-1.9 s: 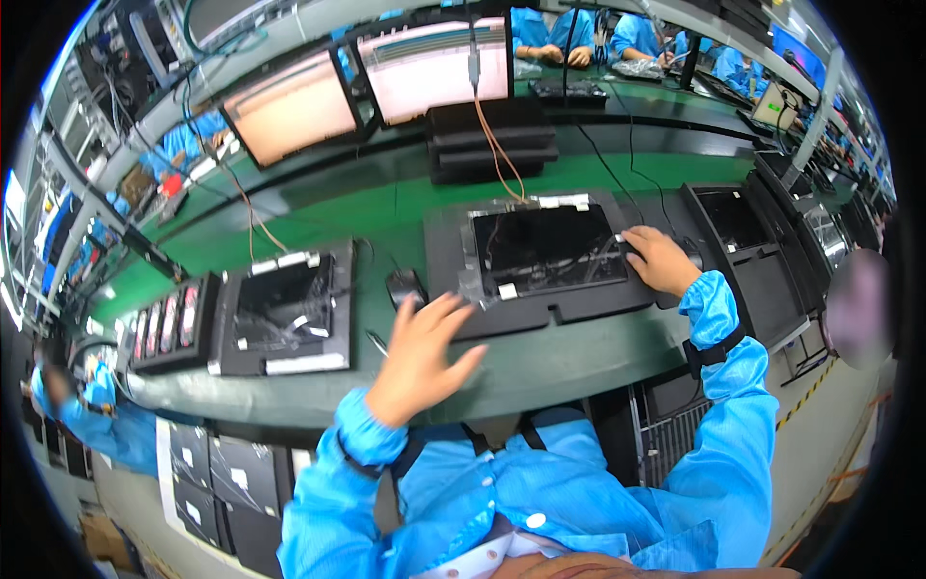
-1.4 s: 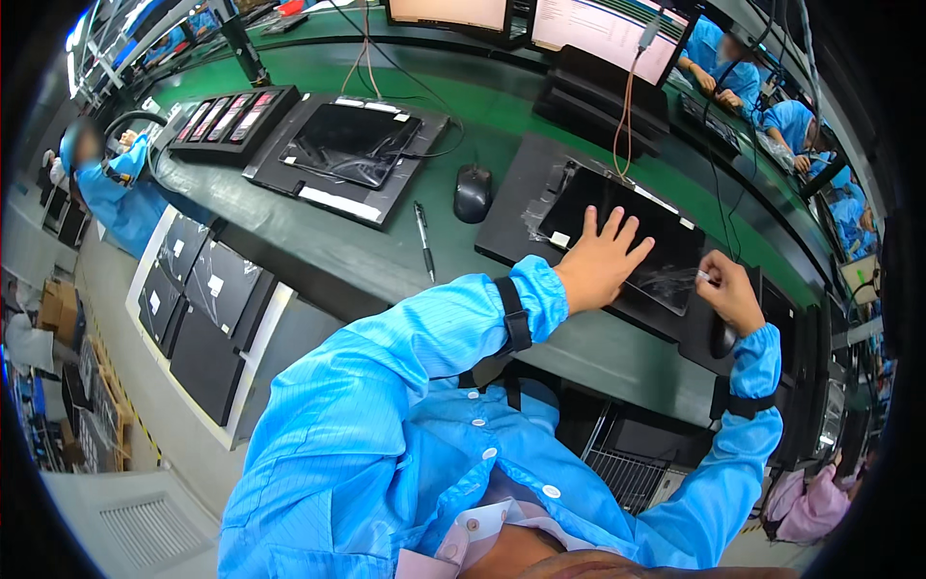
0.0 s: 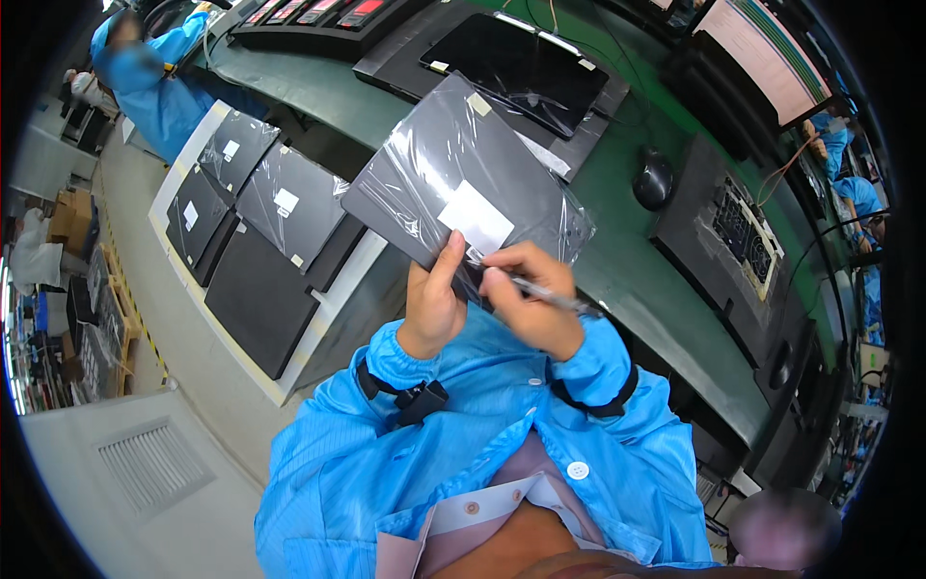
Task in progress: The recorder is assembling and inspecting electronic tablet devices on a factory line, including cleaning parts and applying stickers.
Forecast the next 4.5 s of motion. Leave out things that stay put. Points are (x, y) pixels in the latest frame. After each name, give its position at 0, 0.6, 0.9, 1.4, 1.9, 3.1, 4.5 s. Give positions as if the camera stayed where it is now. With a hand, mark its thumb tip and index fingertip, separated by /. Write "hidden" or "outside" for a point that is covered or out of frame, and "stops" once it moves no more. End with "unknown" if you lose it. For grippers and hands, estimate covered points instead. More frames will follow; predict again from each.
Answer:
film-wrapped tablet: (466, 188) (242, 295) (275, 315) (742, 465) stops
film-wrapped tablet: (813, 382) (813, 382) (813, 382) (813, 382) (801, 373) (746, 338) (688, 221)
black and clear pen: (543, 292) (618, 254) (654, 234) stops
black cable with white plug: hidden hidden (761, 370) (761, 370) (761, 370) hidden (733, 301)
left hand: (450, 234)/(465, 212) (222, 320)/(215, 305) (286, 236)/(276, 228) (659, 328)/(660, 325) (651, 317)/(650, 315) (718, 329)/(726, 318) (642, 219)/(658, 219)
right hand: (488, 274)/(486, 263) (609, 277)/(629, 254) (772, 344)/(793, 342) (763, 358)/(781, 353) (812, 391)/(803, 399) (779, 322)/(771, 297) (721, 310)/(732, 295)

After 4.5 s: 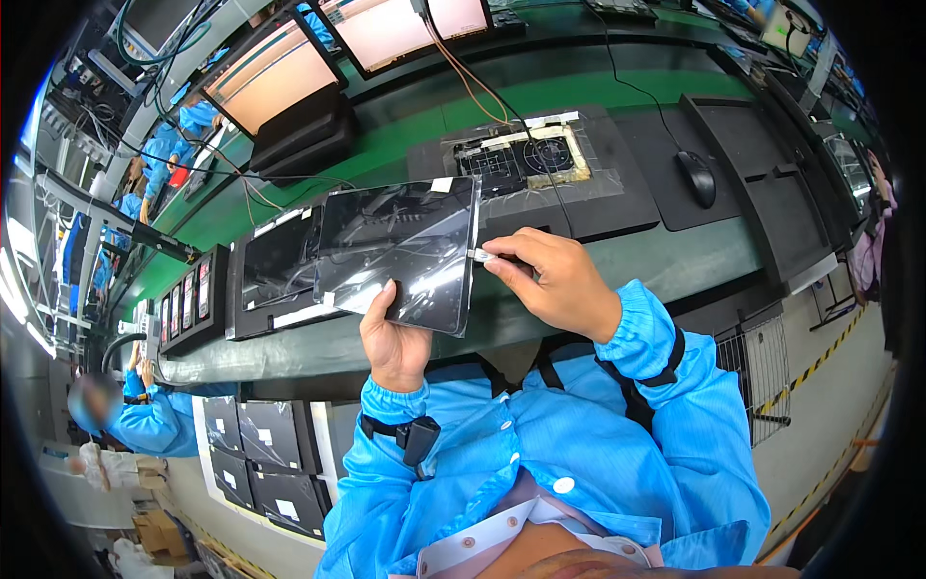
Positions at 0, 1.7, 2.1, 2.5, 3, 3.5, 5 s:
film-wrapped tablet: (398, 253) (545, 169) stops
black foam tray: (760, 181) (760, 181) (767, 177) (786, 326) (755, 334) (740, 323) hidden
black foam tray: hidden hidden hidden hidden (731, 72) (731, 72) (706, 66)
black cable with white plug: (480, 256) (618, 151) stops
left hand: (387, 283)/(399, 267) (518, 225)/(477, 178) (500, 224)/(465, 177) (493, 214)/(460, 171) (493, 213)/(461, 172) (496, 222)/(461, 177) (489, 257)/(466, 195)
right hand: (495, 266)/(491, 246) (616, 211)/(615, 174) (769, 272)/(784, 246) (692, 401)/(709, 392) (657, 341)/(678, 311) (760, 353)/(761, 356) (715, 81)/(709, 91)

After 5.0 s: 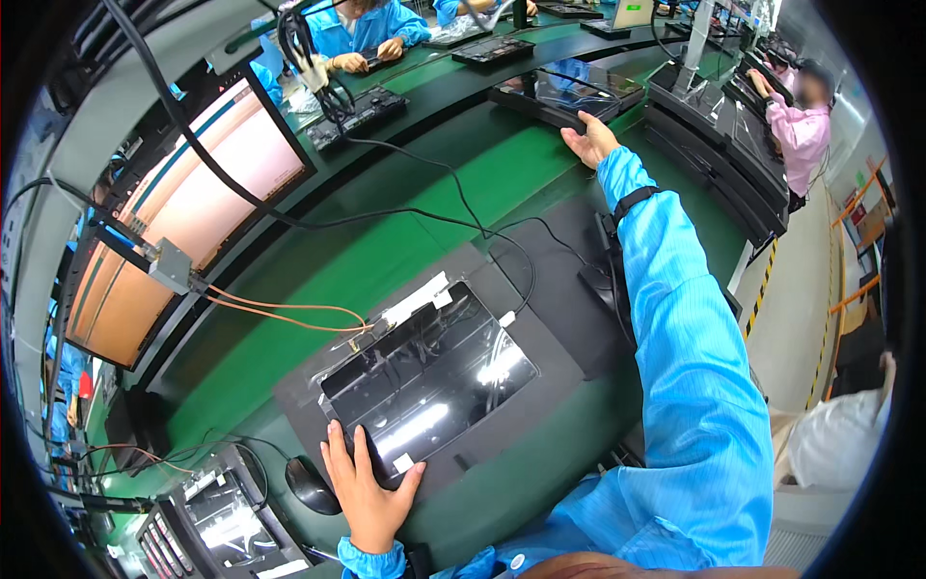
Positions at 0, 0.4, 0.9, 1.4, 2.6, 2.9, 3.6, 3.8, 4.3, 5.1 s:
black foam tray: (567, 98) (564, 107) (655, 192) (662, 214) (691, 234) (689, 221) stops
film-wrapped tablet: hidden hidden (654, 195) (672, 235) (705, 251) (711, 240) stops
film-wrapped tablet: hidden hidden (630, 141) (641, 171) (666, 193) (663, 185) stops
left hand: (413, 469)/(359, 429) (410, 463)/(354, 425) (390, 454)/(345, 418) (379, 444)/(337, 413) (457, 533)/(456, 519) (461, 543)/(465, 532) (495, 532)/(487, 533) (508, 536)/(509, 515) (509, 532)/(516, 502) (505, 528)/(512, 500)
right hand: (581, 110)/(574, 122) (571, 124)/(562, 137) (711, 198)/(705, 216) (714, 231)/(708, 251) (660, 291)/(711, 264) (672, 280)/(712, 271) (674, 279)/(702, 287) (671, 277)/(702, 283) (786, 335)/(783, 341) unknown

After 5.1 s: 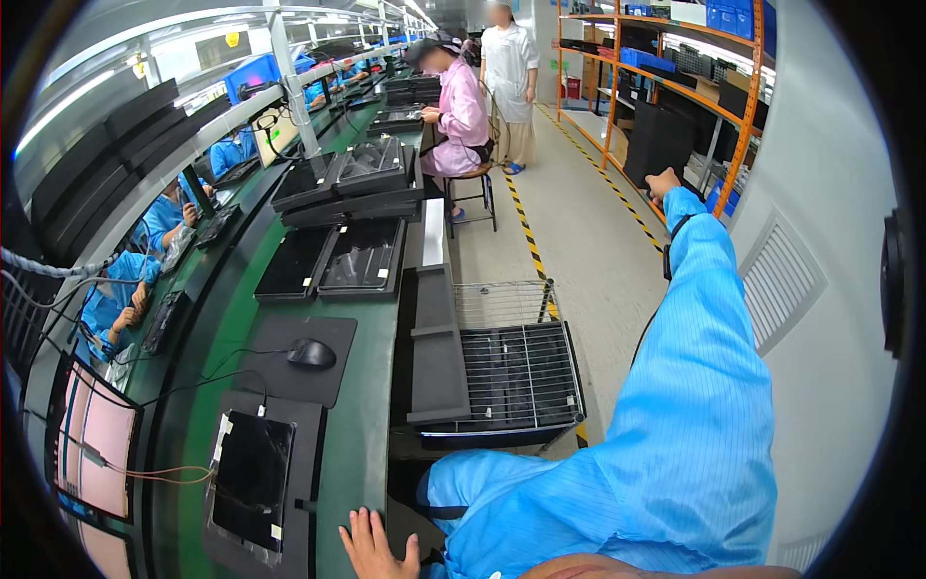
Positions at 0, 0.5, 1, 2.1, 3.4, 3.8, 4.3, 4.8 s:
right hand: (648, 178)/(670, 168) (649, 171)/(669, 155) (657, 171)/(676, 154) (654, 173)/(670, 153) (370, 294)/(393, 255) (371, 297)/(396, 259) (366, 299)/(396, 261) (384, 260)/(409, 262)

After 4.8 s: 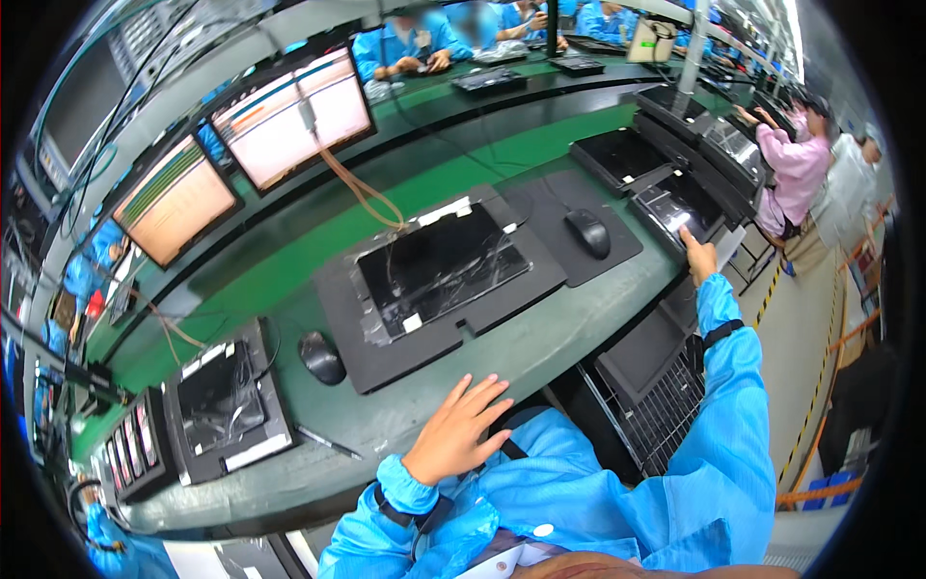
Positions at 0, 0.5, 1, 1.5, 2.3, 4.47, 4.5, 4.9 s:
film-wrapped tablet: (221, 395) (221, 395) (221, 395) (221, 395) (221, 395) (211, 542) (223, 540) (284, 499)
black and clear pen: (328, 441) (328, 441) (328, 441) (328, 441) (328, 441) (316, 431) (320, 433) (348, 482)
left hand: (506, 435)/(509, 402) (508, 436)/(512, 402) (506, 430)/(509, 399) (495, 428)/(498, 399) (488, 428)/(490, 401) (238, 549)/(222, 535) (245, 565)/(230, 548) (295, 523)/(289, 504)
right hand: (679, 228)/(689, 249) (699, 234)/(698, 240) (715, 248)/(702, 236) (698, 231)/(689, 230) (648, 247)/(675, 231) (335, 425)/(343, 404) (339, 433)/(348, 414) (335, 470)/(335, 464)

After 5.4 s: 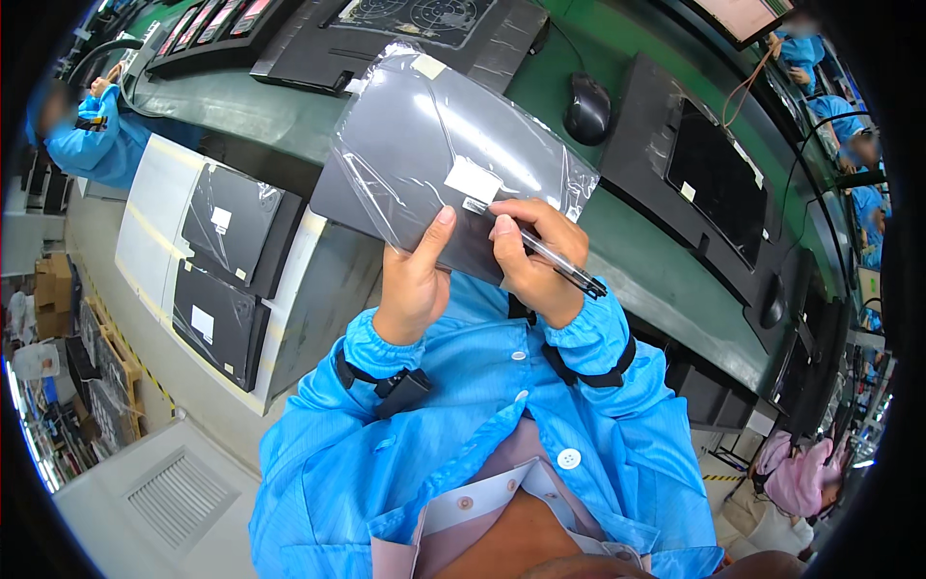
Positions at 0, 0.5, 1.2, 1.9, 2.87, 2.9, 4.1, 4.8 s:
film-wrapped tablet: (456, 166) (400, 189) (406, 208) (454, 111) (457, 122) stops
black foam tray: (712, 400) (712, 400) (712, 400) (712, 400) (712, 400) (712, 400) (750, 254) (268, 277)
black and clear pen: (543, 252) (521, 280) (498, 318) (526, 233) (527, 247) (542, 258) (740, 451) (422, 316)
black foam tray holding tablets: (231, 275) (231, 275) (232, 270) (238, 266) (177, 197) (175, 211) stops
left hand: (444, 214)/(441, 184) (402, 213)/(407, 187) (295, 297)/(245, 265) (293, 291)/(253, 266) (245, 183)/(241, 170) (267, 179)/(266, 166) (583, 307)/(544, 170) (244, 332)/(196, 332)
right hand: (495, 223)/(496, 211) (483, 311)/(489, 218) (495, 288)/(480, 289) (531, 192)/(510, 183) (503, 242)/(515, 198) (515, 250)/(528, 215) (744, 400)/(776, 385) (418, 315)/(400, 278)

